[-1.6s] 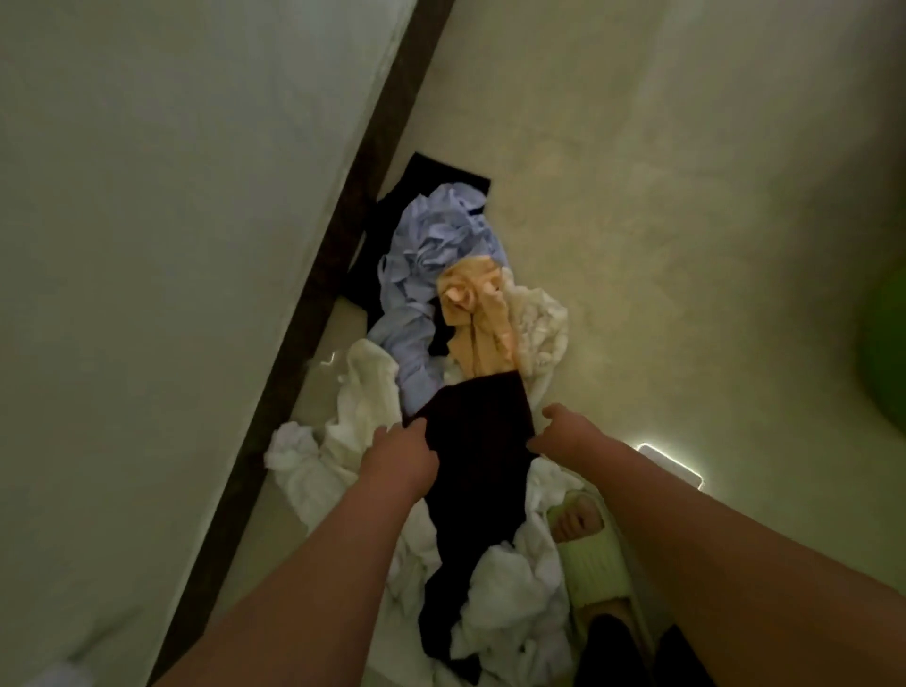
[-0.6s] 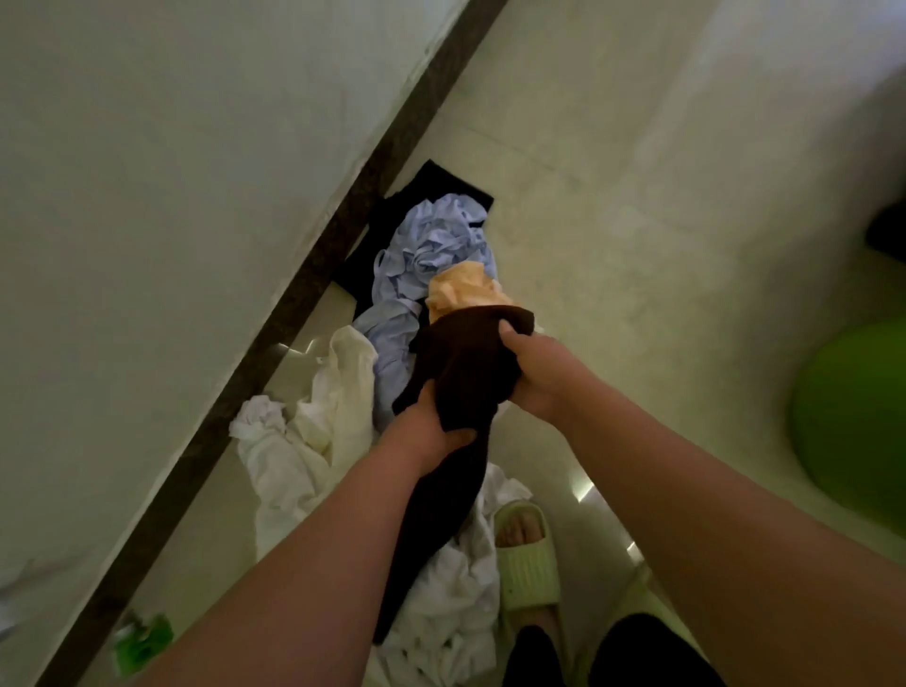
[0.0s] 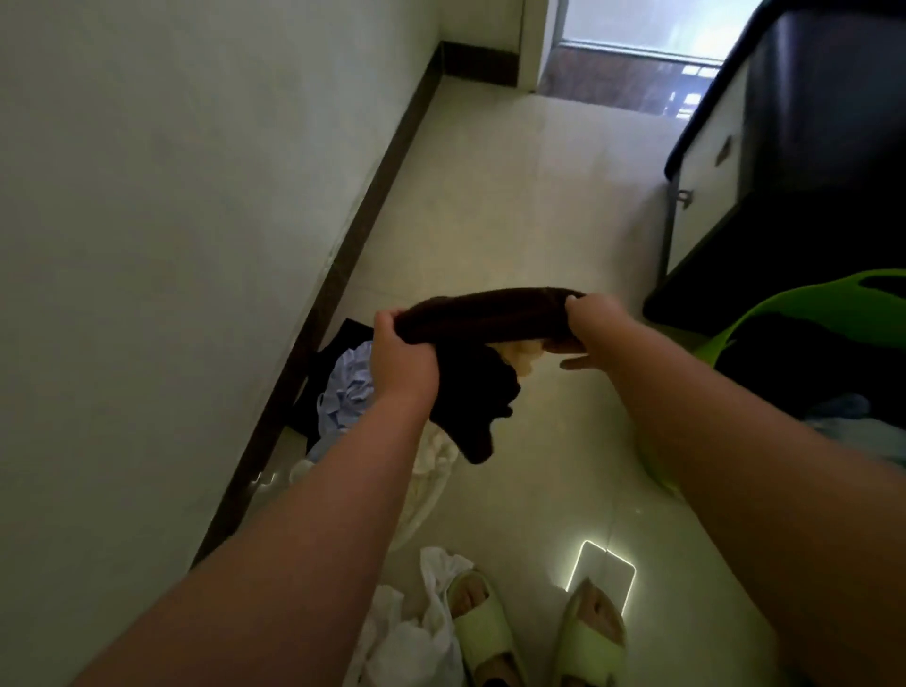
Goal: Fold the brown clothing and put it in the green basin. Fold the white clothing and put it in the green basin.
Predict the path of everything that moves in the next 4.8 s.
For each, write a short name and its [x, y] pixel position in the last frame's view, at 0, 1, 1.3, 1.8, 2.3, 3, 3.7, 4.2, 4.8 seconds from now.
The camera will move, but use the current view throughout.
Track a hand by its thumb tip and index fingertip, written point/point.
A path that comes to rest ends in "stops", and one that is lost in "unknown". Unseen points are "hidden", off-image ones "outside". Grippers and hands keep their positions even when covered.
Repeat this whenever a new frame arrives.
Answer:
dark brown garment: [474, 340] [897, 313] [842, 378] stops
white garment: [418, 630] [418, 630] [418, 630] [418, 630] [418, 630] [418, 630] [371, 510] [404, 441] [535, 413]
white crumpled shirt: [302, 649] [302, 649] [302, 649] [302, 649] [302, 649] [302, 649] [302, 649] [302, 649] [438, 499]
left hand: [421, 333]/[417, 315] outside [832, 401]/[827, 343] [681, 405]/[675, 353] [368, 490]/[385, 461] [318, 576]/[331, 554] [352, 591]/[339, 516] [369, 459]/[371, 448] [479, 387]/[488, 386]
right hand: [565, 305]/[562, 320] outside [901, 442]/[890, 410] [731, 409]/[712, 388] [491, 556]/[485, 536] [406, 651]/[418, 645] [372, 543]/[355, 534] [449, 490]/[431, 483] [583, 429]/[571, 422]

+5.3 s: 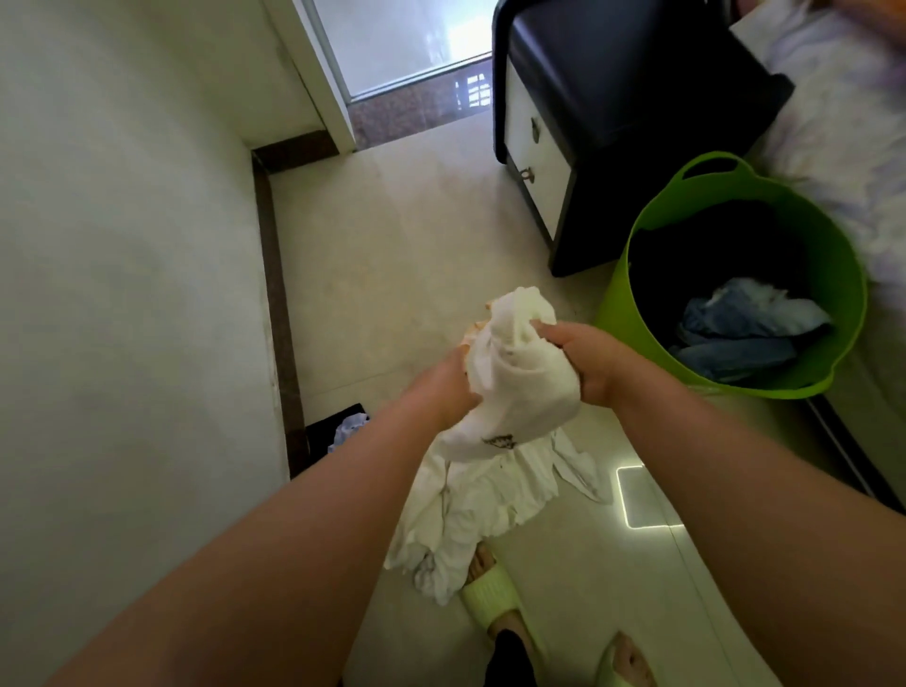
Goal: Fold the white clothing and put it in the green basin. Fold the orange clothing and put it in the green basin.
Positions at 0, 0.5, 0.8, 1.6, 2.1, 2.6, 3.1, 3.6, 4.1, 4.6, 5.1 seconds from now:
white garment: [517, 375] [499, 349] [492, 300] [546, 349] [541, 283] [518, 351] [685, 247] [681, 292] [707, 275] stops
white crumpled shirt: [488, 503] [510, 466] stops
left hand: [480, 386]/[463, 331] [454, 286]/[446, 278] [515, 235]/[509, 233] [538, 337]/[500, 297] [542, 301]/[520, 295] [578, 207]/[552, 244] [753, 160]/[687, 178] [715, 275]/[670, 270] [549, 324]/[528, 312] [479, 367]/[469, 362] [471, 376]/[462, 374]
right hand: [524, 321]/[514, 337] [534, 298]/[527, 286] [555, 277]/[553, 283] [527, 251]/[514, 260] [566, 176]/[567, 185] [566, 304]/[555, 243] [786, 170]/[770, 175] [754, 249]/[759, 240] [568, 313]/[556, 312] [518, 371]/[517, 363] [516, 329]/[511, 332]

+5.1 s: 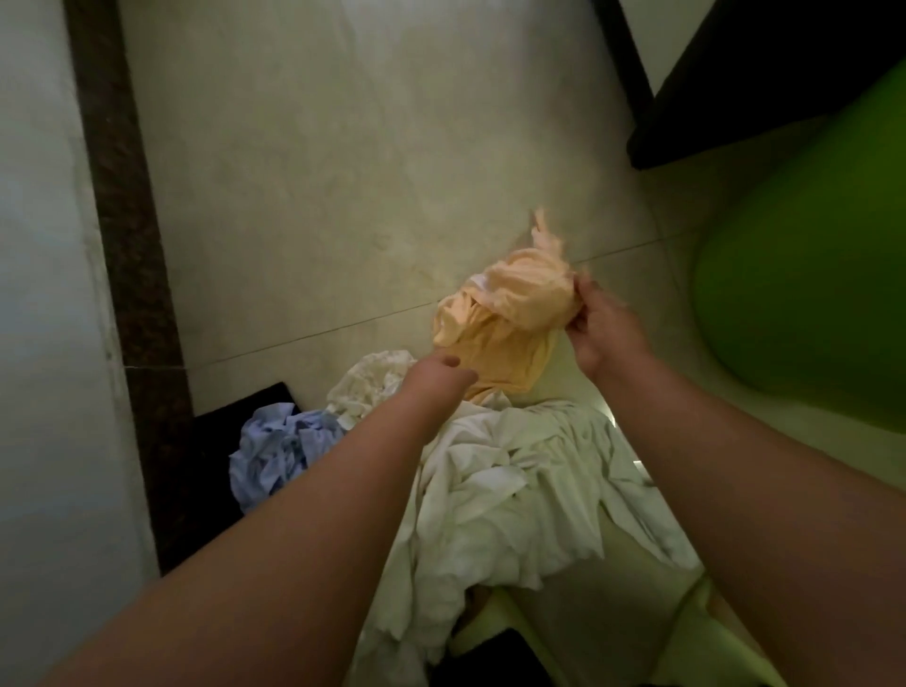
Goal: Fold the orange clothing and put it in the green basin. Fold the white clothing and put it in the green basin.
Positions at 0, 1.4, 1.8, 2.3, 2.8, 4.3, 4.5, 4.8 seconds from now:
orange garment: [507, 314] hidden hidden hidden hidden outside stops
white crumpled shirt: [517, 496] [517, 496] [517, 496] [517, 496] [517, 496] [517, 496] [517, 496] [515, 470]

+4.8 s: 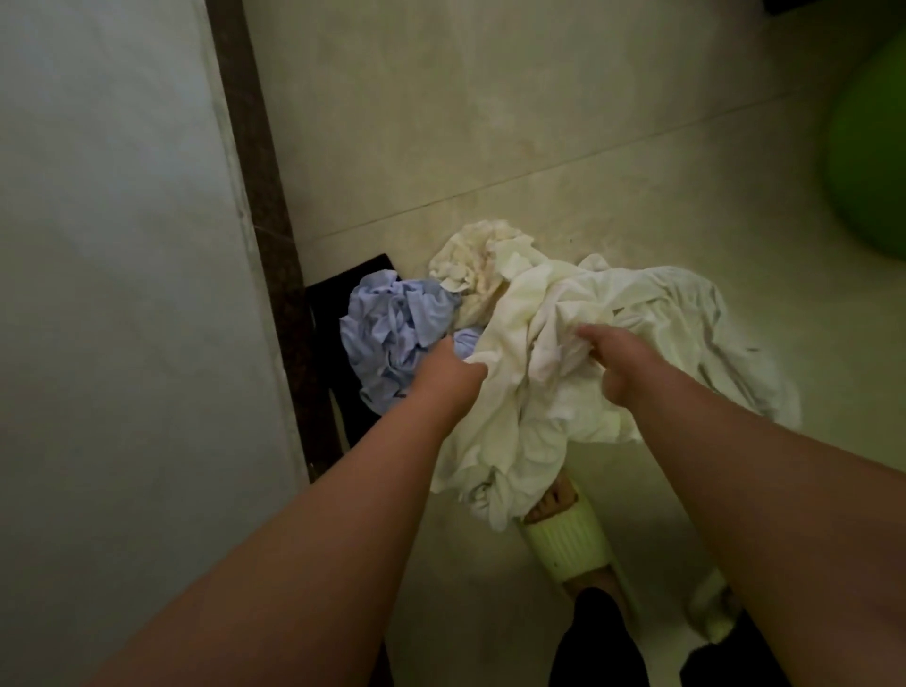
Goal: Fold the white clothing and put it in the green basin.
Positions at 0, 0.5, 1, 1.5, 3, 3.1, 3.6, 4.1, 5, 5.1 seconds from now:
white crumpled shirt: [609, 340] [578, 266] [756, 39] outside hidden hidden hidden outside outside outside
left hand: [479, 362]/[473, 348] [546, 252]/[563, 300] outside unknown
right hand: [568, 327]/[574, 329] [634, 119]/[610, 123] outside/[770, 190] unknown

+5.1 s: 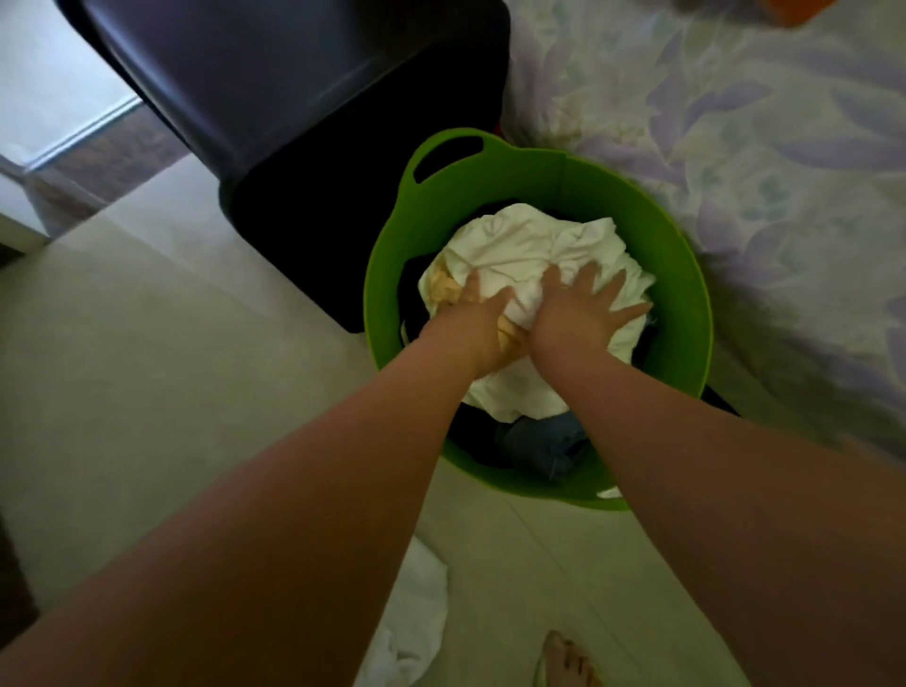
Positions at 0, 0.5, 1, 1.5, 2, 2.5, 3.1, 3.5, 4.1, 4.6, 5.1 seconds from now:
white crumpled shirt: [538, 262] [562, 257] stops
off-white long-sleeved top: [411, 616] [411, 616] [411, 616] [295, 613] [142, 537] outside outside outside [274, 177] [463, 203] [448, 253]
left hand: [530, 347]/[504, 275] [265, 508]/[271, 435] outside outside outside unknown
right hand: [530, 315]/[555, 261] [304, 484]/[276, 447] outside [139, 686]/[139, 686] outside/[59, 563] outside unknown

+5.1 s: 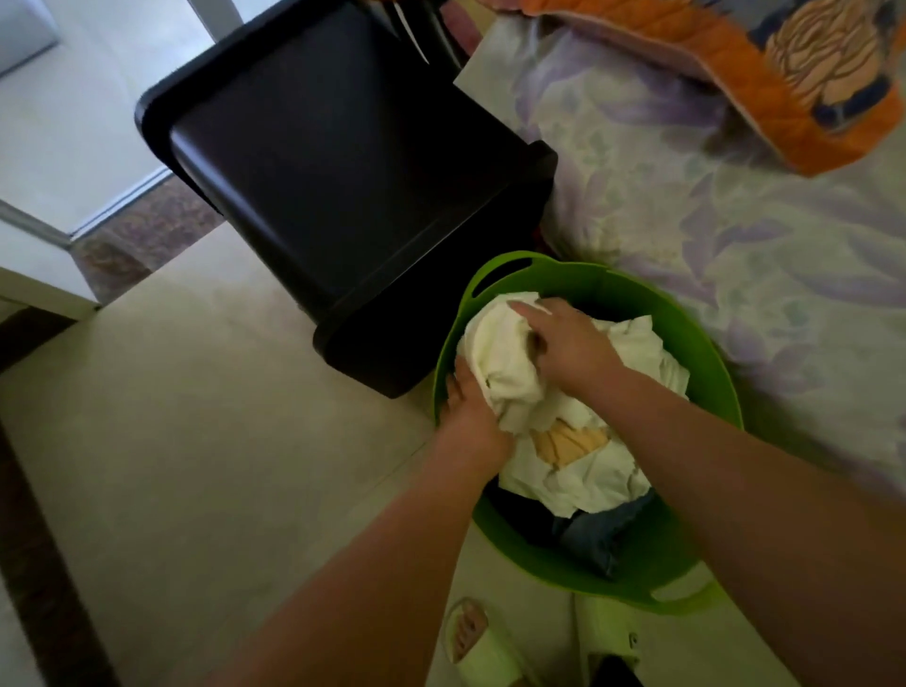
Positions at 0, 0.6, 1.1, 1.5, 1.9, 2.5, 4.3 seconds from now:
off-white long-sleeved top: [507, 361] [496, 353] [496, 360] [480, 400] stops
small cream ruffled garment: [302, 641] [302, 641] [302, 641] [302, 641] [302, 641] [301, 636] [508, 499]
left hand: [518, 427]/[456, 356] [524, 431]/[475, 360] [491, 424]/[455, 373] [349, 502]/[334, 457] outside outside [465, 569]/[476, 580]
right hand: [533, 341]/[522, 289] [486, 369]/[476, 347] [498, 384]/[478, 366] [357, 487]/[329, 457] [258, 681]/[254, 648] [291, 680]/[302, 656] [503, 458]/[491, 431]

